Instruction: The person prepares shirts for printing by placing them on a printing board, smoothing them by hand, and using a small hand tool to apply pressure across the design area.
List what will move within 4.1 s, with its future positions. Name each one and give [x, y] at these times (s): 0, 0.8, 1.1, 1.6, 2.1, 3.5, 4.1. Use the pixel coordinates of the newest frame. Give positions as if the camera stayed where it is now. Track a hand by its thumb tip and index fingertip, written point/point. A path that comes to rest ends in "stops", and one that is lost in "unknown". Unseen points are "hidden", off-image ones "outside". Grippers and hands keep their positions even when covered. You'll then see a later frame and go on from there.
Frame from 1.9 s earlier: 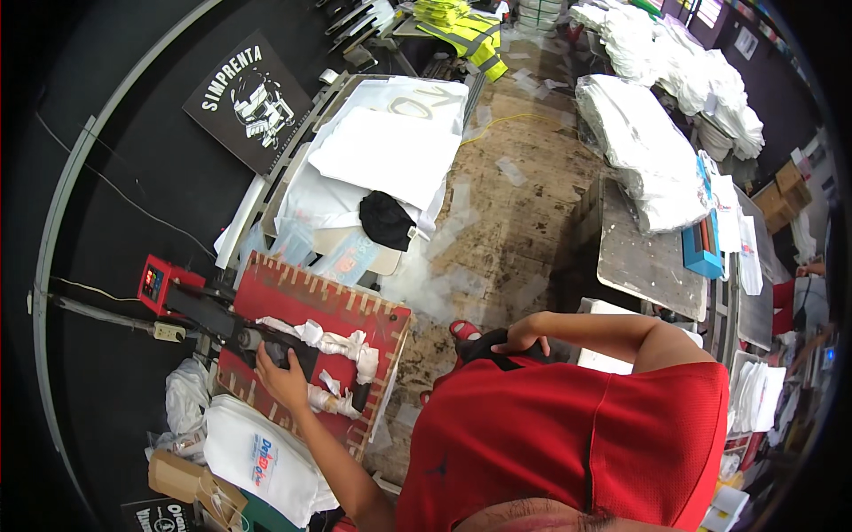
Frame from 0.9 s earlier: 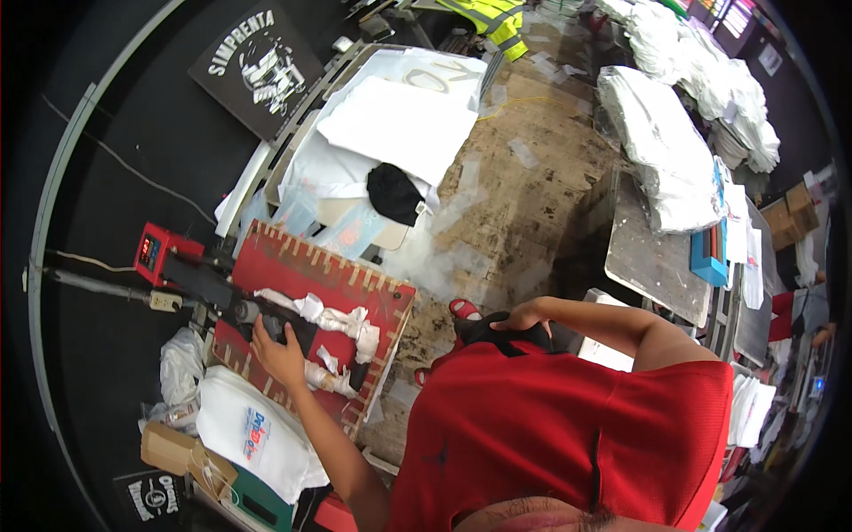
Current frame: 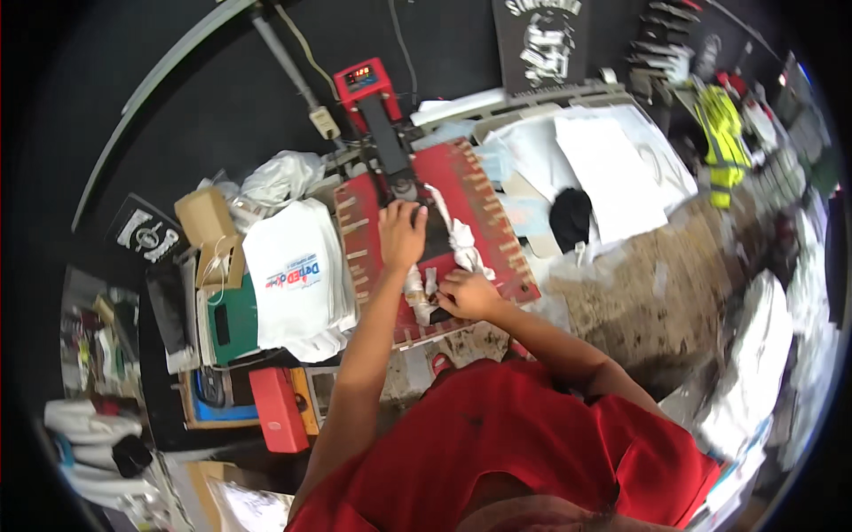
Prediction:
black cloth wad: [570, 218] [570, 218] [570, 218] [563, 222] [547, 308] [422, 308] hidden
left hand: [425, 211]/[412, 204] [403, 202]/[386, 199] [377, 202]/[363, 206] [408, 391]/[410, 400] [532, 327]/[529, 298] [459, 345]/[450, 334] [448, 343]/[433, 324]
right hand: [440, 300]/[444, 291] [426, 306]/[443, 305] [457, 273]/[458, 273] [565, 248]/[563, 230] [564, 307]/[559, 305] [423, 293]/[417, 273] [404, 279]/[399, 265]

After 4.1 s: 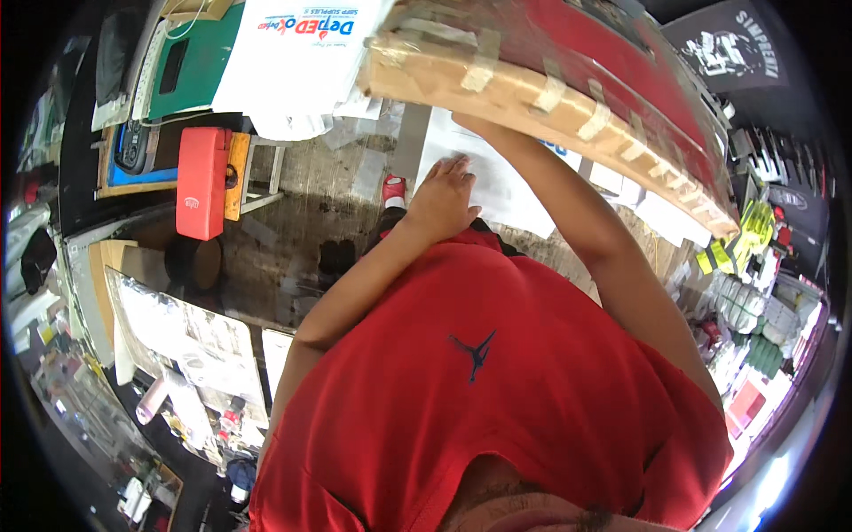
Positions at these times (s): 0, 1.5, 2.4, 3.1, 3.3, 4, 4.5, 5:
black cloth wad: hidden [531, 152] [494, 118] [549, 143] [485, 120] [443, 112] [470, 117] [519, 104]
left hand: [474, 206]/[470, 175] [470, 182]/[456, 162] [462, 161]/[439, 137] [443, 168]/[426, 141] [452, 170]/[434, 140] [440, 153]/[439, 137] [440, 146]/[436, 128] [421, 161]/[422, 145]
right hand: [459, 99]/[461, 80] [533, 159]/[533, 150] [498, 127]/[502, 123] [539, 149]/[541, 141] [485, 127]/[486, 118] [434, 118]/[442, 107] [452, 142]/[471, 102] [500, 109]/[515, 95]

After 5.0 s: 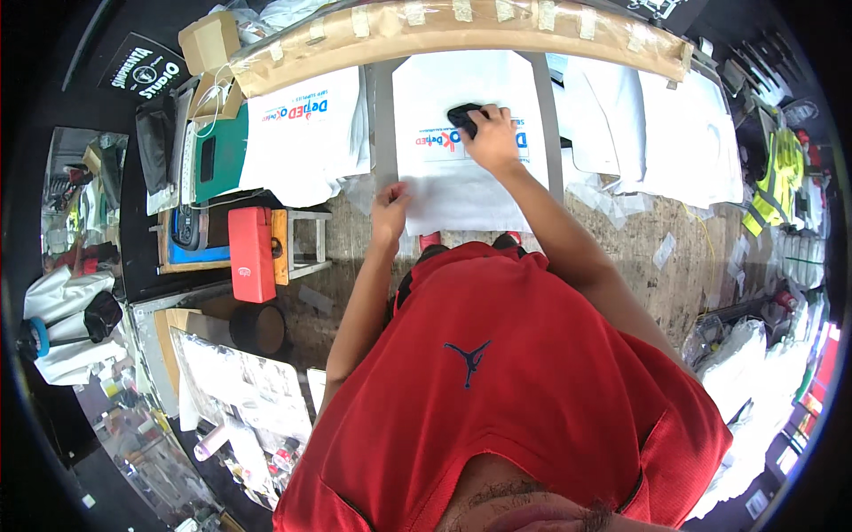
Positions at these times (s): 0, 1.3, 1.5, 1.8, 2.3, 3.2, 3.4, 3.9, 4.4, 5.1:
black cloth wad: [469, 118] [430, 154] [434, 116] [483, 134] [430, 113] [442, 139] [461, 125] [507, 109] [567, 122] [637, 263]
translucent logo transfer film: [470, 141] [470, 141] [470, 141] [470, 141] [470, 141] [470, 141] [470, 141] [470, 141] [509, 139] hidden
left hand: [407, 194]/[407, 181] [422, 173]/[412, 161] [426, 172]/[416, 161] [427, 172]/[414, 161] [425, 168]/[413, 158] [414, 171]/[411, 154] [416, 176]/[413, 159] [420, 175]/[414, 159] [417, 176]/[412, 161] [378, 211]/[379, 218]
right hand: [461, 130]/[471, 113] [429, 154]/[428, 149] [433, 123]/[434, 119] [484, 140]/[484, 131] [433, 116]/[435, 116] [434, 150]/[437, 132] [452, 136]/[456, 122] [497, 114]/[506, 103] [563, 108]/[571, 111] [634, 243]/[645, 244]

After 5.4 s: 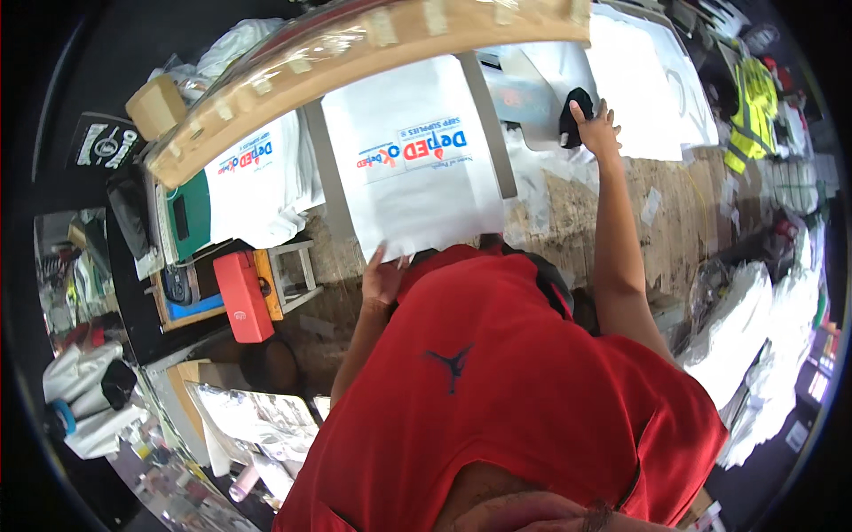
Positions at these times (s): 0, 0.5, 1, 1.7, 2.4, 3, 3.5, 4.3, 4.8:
black cloth wad: [575, 117] [558, 109] stops
white fabric bag: [413, 154] [342, 168] [244, 156] [250, 172] stops
white fabric bag: [636, 86] [636, 86] [636, 86] [636, 86] [637, 84] [580, 234] [440, 196] [413, 165] [410, 142]
left hand: [378, 245]/[386, 236] [296, 218]/[311, 221] [232, 212]/[239, 220] [286, 248]/[276, 248] [464, 241]/[449, 244] [552, 209]/[549, 204] [384, 210]/[383, 201] [347, 174]/[339, 180] [348, 154]/[337, 160]
right hand: [576, 99]/[605, 109] [422, 216]/[422, 220] [289, 186]/[299, 181] [607, 157]/[613, 157] [627, 136]/[624, 130] [531, 255]/[530, 252] [508, 214]/[508, 219] [482, 154]/[497, 150] [478, 137]/[491, 134]

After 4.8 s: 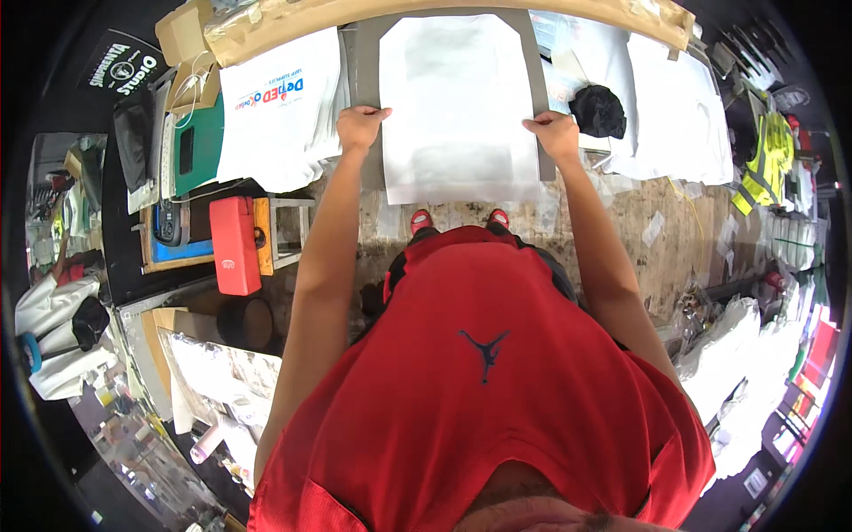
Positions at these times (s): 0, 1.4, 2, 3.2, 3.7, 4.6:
red heat press lid with wrapped handle: [446, 5] [446, 5] [483, 39] [437, 96] [438, 90] [448, 84]
white fabric bag: [458, 109] [559, 147] stops
translucent logo transfer film: [559, 82] [559, 82] [559, 82] [559, 82] [549, 65] [559, 75]
right hand: [525, 120]/[536, 120] [501, 116]/[502, 98] [587, 131]/[599, 106] [562, 103]/[574, 84] [549, 90]/[542, 54] [564, 102]/[566, 65]

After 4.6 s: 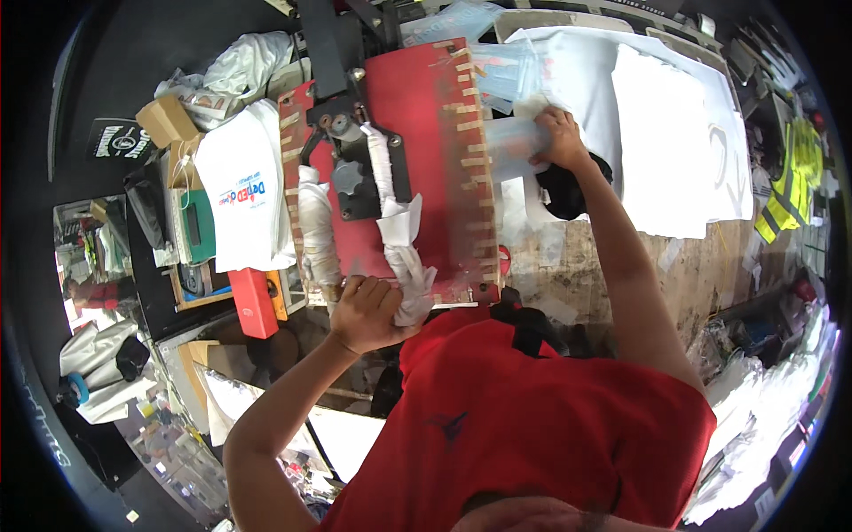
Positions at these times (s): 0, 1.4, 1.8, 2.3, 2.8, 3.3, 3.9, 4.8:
red heat press lid with wrapped handle: [389, 180] [389, 179] [395, 228] [338, 287] stops
translucent logo transfer film: [516, 144] [528, 135] [579, 232] [403, 397] [398, 355] [406, 269] [414, 245] [390, 223]
left hand: [418, 313]/[395, 299] [423, 315]/[395, 290] [394, 346]/[371, 342] [421, 298]/[448, 318] [337, 282]/[383, 278] [338, 228]/[338, 212] [328, 185]/[313, 165] [356, 299]/[359, 296]
right hand: [539, 159]/[540, 111] [566, 123]/[574, 127] [607, 196]/[606, 194] [456, 408]/[427, 408] [446, 374]/[426, 371] [470, 284]/[447, 279] [456, 160]/[472, 134] [443, 183]/[436, 178]

